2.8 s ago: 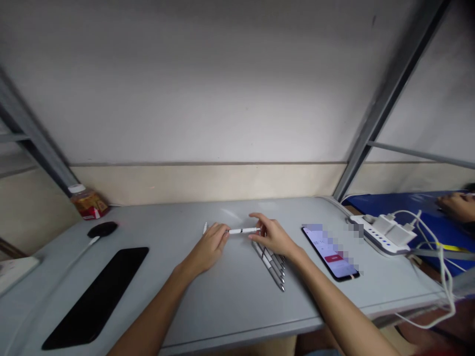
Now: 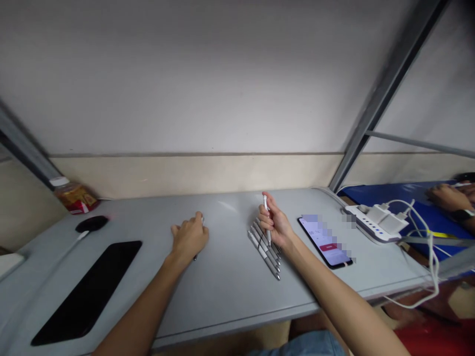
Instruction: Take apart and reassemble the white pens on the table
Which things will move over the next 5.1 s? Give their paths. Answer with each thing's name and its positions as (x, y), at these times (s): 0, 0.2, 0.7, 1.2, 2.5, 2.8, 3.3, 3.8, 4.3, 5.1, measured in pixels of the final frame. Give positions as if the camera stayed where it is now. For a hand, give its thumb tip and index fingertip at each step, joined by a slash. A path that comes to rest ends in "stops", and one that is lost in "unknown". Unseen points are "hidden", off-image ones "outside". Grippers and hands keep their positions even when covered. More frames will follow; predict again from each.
white pen with grey grip: (267, 221) (266, 220) (253, 252) (261, 260) stops
white pen with grey grip: (199, 238) (199, 238) (199, 238) (201, 236) (241, 218) stops
left hand: (203, 227)/(202, 221) (203, 227)/(202, 222) (203, 227)/(202, 221) (203, 226)/(202, 221) (229, 226)/(231, 227) (221, 225)/(224, 232) (223, 224)/(226, 228) (226, 225)/(227, 229) (228, 227)/(229, 230) (223, 225)/(228, 223)
right hand: (267, 199)/(264, 196) (265, 199)/(264, 201) (239, 232)/(240, 231) (246, 246)/(244, 236) (249, 213)/(251, 230) (248, 214)/(251, 231) (248, 216)/(245, 222) (247, 223)/(246, 214) (249, 222)/(246, 225) (258, 217)/(249, 215)

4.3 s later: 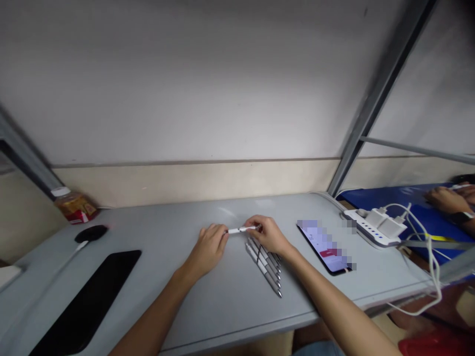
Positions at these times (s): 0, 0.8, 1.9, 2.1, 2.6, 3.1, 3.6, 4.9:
white pen with grey grip: (236, 230) (238, 225) (236, 231) (236, 230) (235, 230) (236, 232) (235, 238) (266, 221)
left hand: (228, 234)/(229, 238) (223, 232)/(228, 230) (227, 234)/(231, 238) (227, 234)/(231, 237) (226, 233)/(230, 235) (227, 234)/(228, 240) (219, 239)/(223, 246) (229, 234)/(232, 240)
right hand: (249, 229)/(246, 232) (258, 224)/(249, 222) (249, 227)/(251, 234) (249, 228)/(252, 237) (247, 235)/(246, 224) (249, 227)/(251, 235) (246, 240)/(243, 243) (266, 207)/(262, 197)

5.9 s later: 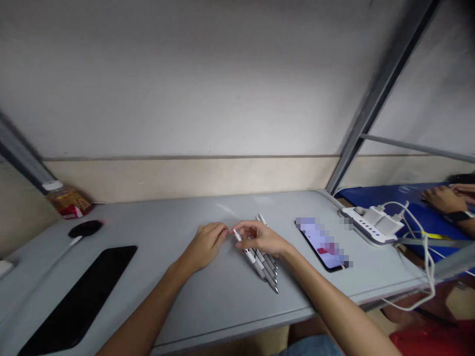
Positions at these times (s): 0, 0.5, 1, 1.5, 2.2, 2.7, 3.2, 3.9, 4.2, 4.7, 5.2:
white pen with grey grip: (249, 254) (258, 269) (258, 271) (258, 271) hidden hidden hidden hidden hidden hidden hidden
bunch of white pens: (266, 260) (266, 260) (266, 260) (266, 260) (266, 255) (259, 240) (255, 230) (226, 220) (225, 221) (229, 226) (227, 226)
left hand: (228, 233)/(228, 239) (227, 232)/(228, 238) (227, 231)/(228, 239) (227, 231)/(226, 239) (226, 231)/(226, 240) (227, 231)/(228, 238) (239, 244)/(239, 233) (239, 237)/(237, 220) (238, 235)/(238, 220) (239, 242)/(240, 235) (231, 239)/(232, 236)
right hand: (237, 251)/(232, 235) (235, 266)/(241, 242) (236, 265)/(235, 227) (252, 270)/(243, 221) (251, 254)/(246, 218) (255, 250)/(247, 231) (242, 224)/(242, 208) (214, 230)/(219, 208) (211, 234)/(219, 210) (217, 224)/(224, 210) (221, 216)/(228, 210)

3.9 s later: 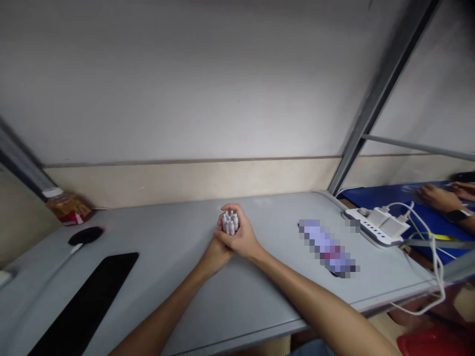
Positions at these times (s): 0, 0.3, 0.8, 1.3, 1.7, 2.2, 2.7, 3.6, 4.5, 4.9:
bunch of white pens: (231, 225) (230, 227) (233, 231) (231, 231) (233, 237) (227, 252) (227, 248) (225, 249) (225, 249) (227, 253)
left hand: (242, 241)/(240, 224) (242, 239)/(241, 224) (243, 246)/(243, 239) (234, 243)/(235, 240) (241, 243)/(240, 233) (235, 238)/(226, 233) (226, 233)/(217, 224) (221, 239)/(227, 227) (223, 240)/(227, 222) (228, 241)/(231, 222)
right hand: (217, 235)/(222, 212) (214, 239)/(222, 214) (220, 228)/(227, 214) (224, 220)/(231, 214) (233, 217)/(232, 218) (225, 224)/(226, 225) (234, 233)/(232, 223) (228, 240)/(228, 224) (229, 241)/(227, 224) (232, 239)/(229, 223)

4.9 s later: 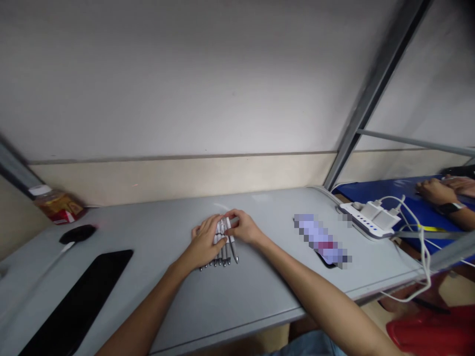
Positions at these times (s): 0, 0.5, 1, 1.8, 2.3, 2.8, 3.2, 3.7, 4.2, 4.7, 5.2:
white pen with grey grip: (232, 239) (240, 234) (244, 236) (241, 223) (237, 234) (231, 227) (232, 230) (233, 232) (233, 228) (237, 218) (241, 214)
left hand: (224, 236)/(226, 217) (225, 238)/(229, 224) (224, 241)/(229, 228) (231, 237)/(231, 219) (225, 238)/(230, 242) (227, 230)/(228, 235) (228, 231)/(228, 236) (231, 234)/(230, 236) (226, 230)/(224, 238) (224, 227)/(231, 223) (224, 226)/(231, 218)
right hand: (227, 234)/(225, 218) (236, 220)/(231, 211) (251, 228)/(233, 227) (253, 227)/(249, 225) (236, 238)/(240, 251) (234, 230)/(233, 229) (234, 231)/(233, 230) (233, 234)/(234, 233) (233, 232)/(231, 229) (243, 216)/(238, 217) (245, 214)/(239, 214)

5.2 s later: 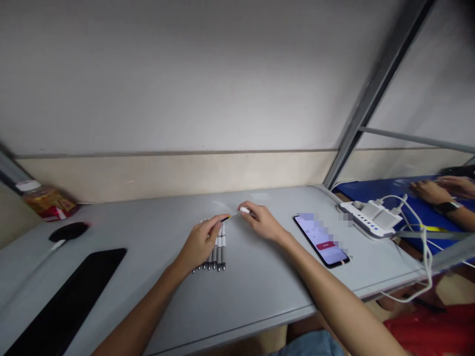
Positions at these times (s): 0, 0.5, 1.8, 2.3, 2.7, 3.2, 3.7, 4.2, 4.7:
white pen with grey grip: (239, 213) (237, 218) (230, 225) (231, 224) (231, 224) (232, 230) (255, 208) (261, 216) (260, 215)
left hand: (222, 225)/(229, 218) (221, 227)/(228, 224) (225, 230)/(226, 224) (219, 222)/(221, 227) (222, 226)/(223, 224) (217, 229)/(216, 241) (223, 234)/(223, 229) (224, 239)/(225, 233) (227, 241)/(227, 235)
right hand: (244, 213)/(238, 213) (241, 221)/(234, 219) (232, 226)/(230, 226) (234, 224)/(232, 225) (235, 224)/(232, 227) (232, 231)/(230, 238) (259, 196)/(260, 198) (257, 199)/(256, 190) (256, 199)/(255, 190)

